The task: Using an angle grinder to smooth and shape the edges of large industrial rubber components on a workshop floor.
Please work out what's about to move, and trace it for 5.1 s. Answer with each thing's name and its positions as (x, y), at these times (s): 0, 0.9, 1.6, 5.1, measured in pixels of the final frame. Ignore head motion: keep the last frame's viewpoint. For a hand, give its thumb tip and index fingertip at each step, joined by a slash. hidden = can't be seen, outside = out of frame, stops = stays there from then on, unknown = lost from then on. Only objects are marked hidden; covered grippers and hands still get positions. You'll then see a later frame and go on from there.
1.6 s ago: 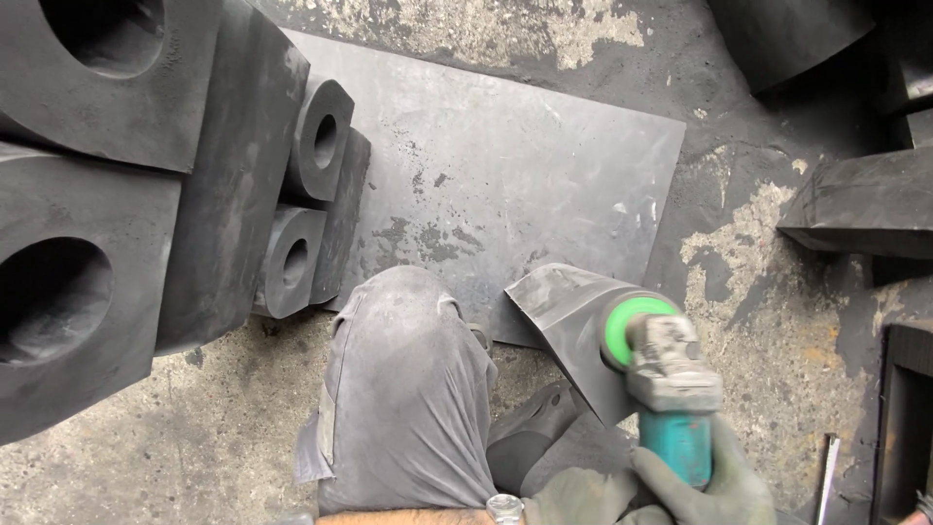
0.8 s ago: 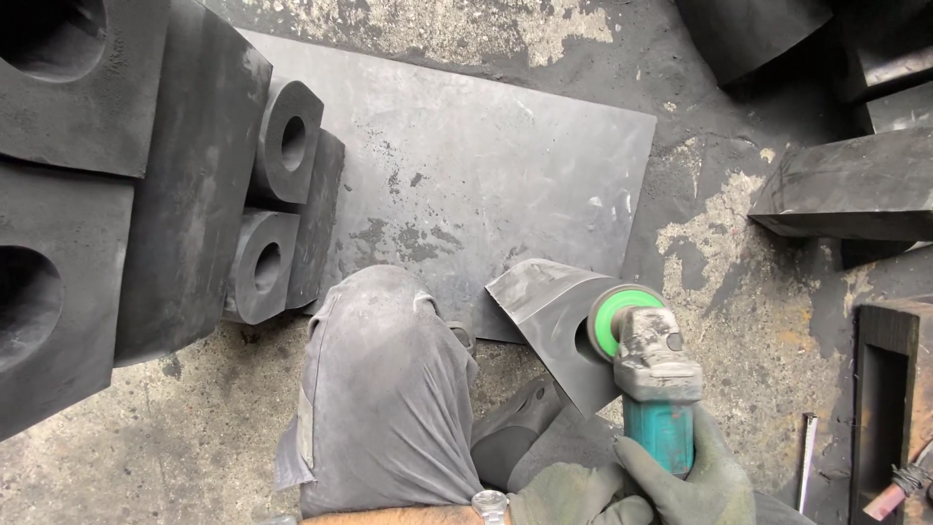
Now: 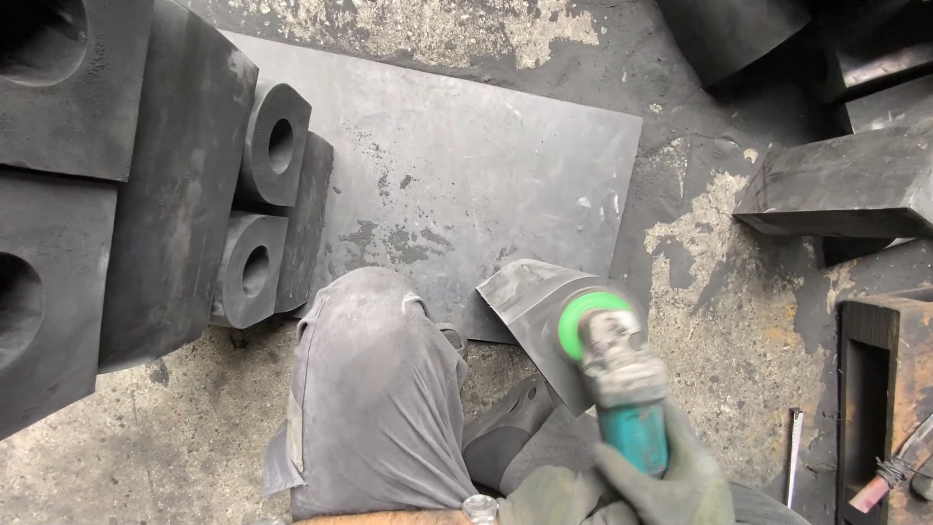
teal angle grinder with green disc: (628, 397) (602, 405) (621, 405) (640, 388)
right hand: (598, 447)/(640, 392) (584, 466)/(622, 388) (594, 462)/(633, 390) (597, 437)/(644, 381)

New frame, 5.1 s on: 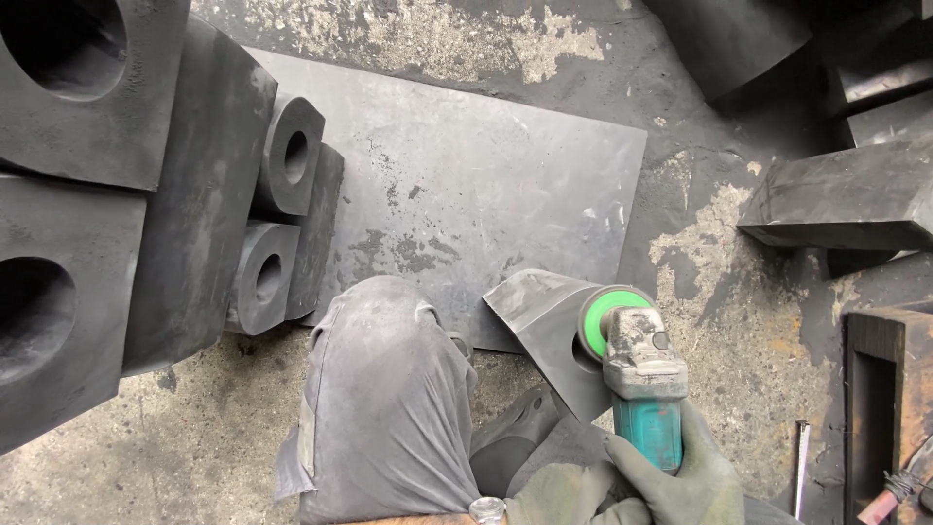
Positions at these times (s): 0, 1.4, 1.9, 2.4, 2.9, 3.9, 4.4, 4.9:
teal angle grinder with green disc: (646, 394) (833, 471) (844, 514) outside (861, 520) (765, 460) (559, 401) (550, 385)
black D-shaped rubber block with hole: (561, 328) (570, 355) (559, 363) (534, 295) (454, 278) (591, 276) (599, 269) (601, 268)
right hand: (603, 442)/(650, 387) (825, 497)/(805, 455) outside/(813, 495) outside/(816, 504) outside/(818, 500) (736, 483)/(751, 459) (538, 430)/(572, 382) (533, 413)/(561, 363)

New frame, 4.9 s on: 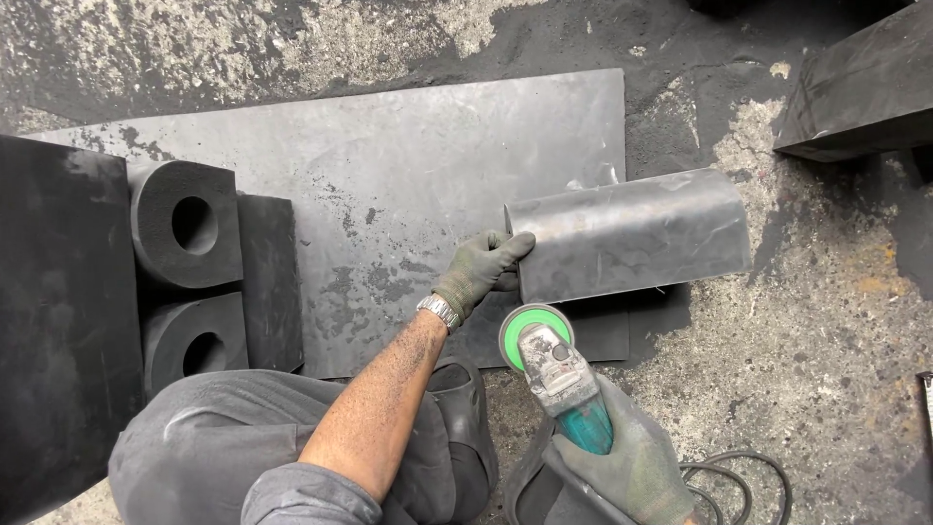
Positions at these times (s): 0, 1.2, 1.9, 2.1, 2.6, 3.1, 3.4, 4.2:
teal angle grinder with green disc: (571, 400) (627, 378) (733, 375) (713, 365) (802, 391) (726, 404) (736, 399) (722, 406)
black D-shaped rubber block with hole: (627, 238) (610, 236) (598, 241) (594, 239) (588, 241) (578, 182) (579, 145) (560, 228)
left hand: (529, 237)/(514, 255) (518, 233)/(507, 249) (512, 232)/(499, 251) (510, 232)/(500, 250) (519, 252)/(505, 277) (479, 149)/(507, 179) (505, 162)/(508, 175) (541, 136)/(500, 108)
right hand: (550, 440)/(586, 368) (602, 412)/(643, 359) (701, 397)/(737, 374) (688, 389)/(714, 360) (784, 402)/(786, 407) (692, 442)/(697, 418) (721, 413)/(732, 409) (689, 441)/(692, 416)

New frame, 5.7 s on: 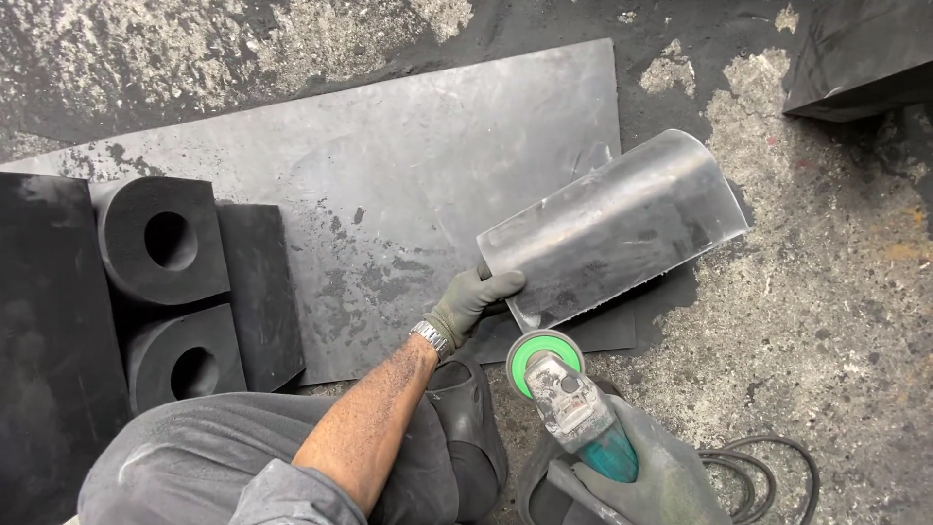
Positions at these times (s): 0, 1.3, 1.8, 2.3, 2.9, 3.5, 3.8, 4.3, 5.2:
teal angle grinder with green disc: (590, 433) (666, 399) (744, 356) (748, 350) (812, 321) (751, 404) (734, 412) (743, 397) (738, 401)
black D-shaped rubber block with hole: (612, 233) (612, 233) (602, 236) (592, 232) (583, 230) (617, 212) (608, 220) (640, 233) (613, 204)
left hand: (518, 277)/(516, 265) (517, 278)/(516, 262) (514, 275)/(514, 266) (509, 272)/(507, 265) (503, 271)/(503, 269) (704, 217)/(695, 169) (747, 223)/(718, 182) (677, 320)/(695, 241) (705, 253)/(725, 196)
right hand: (576, 470)/(599, 391) (635, 438)/(676, 384) (701, 383)/(738, 358) (710, 380)/(747, 343) (771, 349)/(798, 325) (745, 409)/(735, 401) (716, 432)/(722, 411) (736, 408)/(731, 392) (728, 410)/(721, 396)

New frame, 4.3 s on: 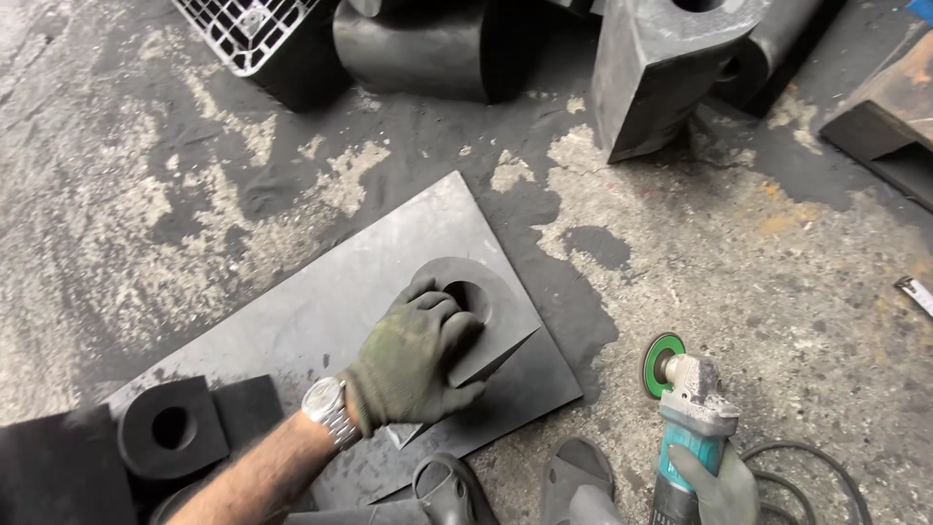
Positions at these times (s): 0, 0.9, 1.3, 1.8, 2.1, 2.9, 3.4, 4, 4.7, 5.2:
teal angle grinder with green disc: (691, 435) (688, 441) (684, 428) (685, 421) (688, 415) (707, 422) (739, 422) (830, 444) (711, 492) outside
black D-shaped rubber block with hole: (464, 332) (469, 311) (491, 311) (451, 333) (438, 331) (472, 306) (461, 317) (483, 321) (467, 368) (482, 346)
left hand: (476, 393)/(471, 332) (532, 327)/(526, 283) (426, 342)/(433, 351) (375, 349)/(388, 349) (361, 337)/(365, 364) (518, 356)/(471, 283) (590, 328)/(571, 248) (496, 381)/(479, 344) (466, 358)/(444, 336) (464, 307)/(458, 278)
right hand: (681, 449)/(687, 433) (676, 453)/(678, 440) (670, 445)/(679, 433) (673, 435)/(679, 424) (675, 430)/(683, 418) (692, 430)/(703, 418) (722, 431)/(736, 416) (806, 462)/(825, 419) unknown

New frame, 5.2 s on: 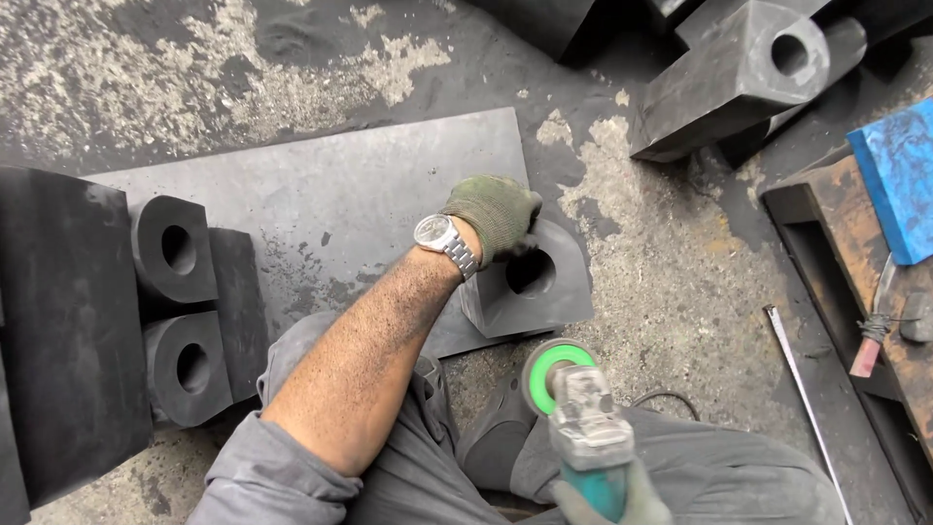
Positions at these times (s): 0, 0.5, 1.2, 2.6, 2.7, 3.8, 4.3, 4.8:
teal angle grinder with green disc: (592, 449) (553, 438) (584, 436) (601, 424) (612, 417) (550, 415) (554, 421) (551, 441)
left hand: (529, 242)/(524, 215) (511, 231)/(519, 217) (507, 230)/(513, 224) (513, 229)/(520, 225) (512, 230)/(519, 226) (512, 241)/(512, 231) stops
right hand: (564, 484)/(611, 440) (527, 471)/(576, 413) (550, 467)/(591, 422) (568, 460)/(603, 409) (576, 452)/(609, 407) (529, 450)/(569, 391) (528, 456)/(572, 395) (529, 475)/(569, 414)

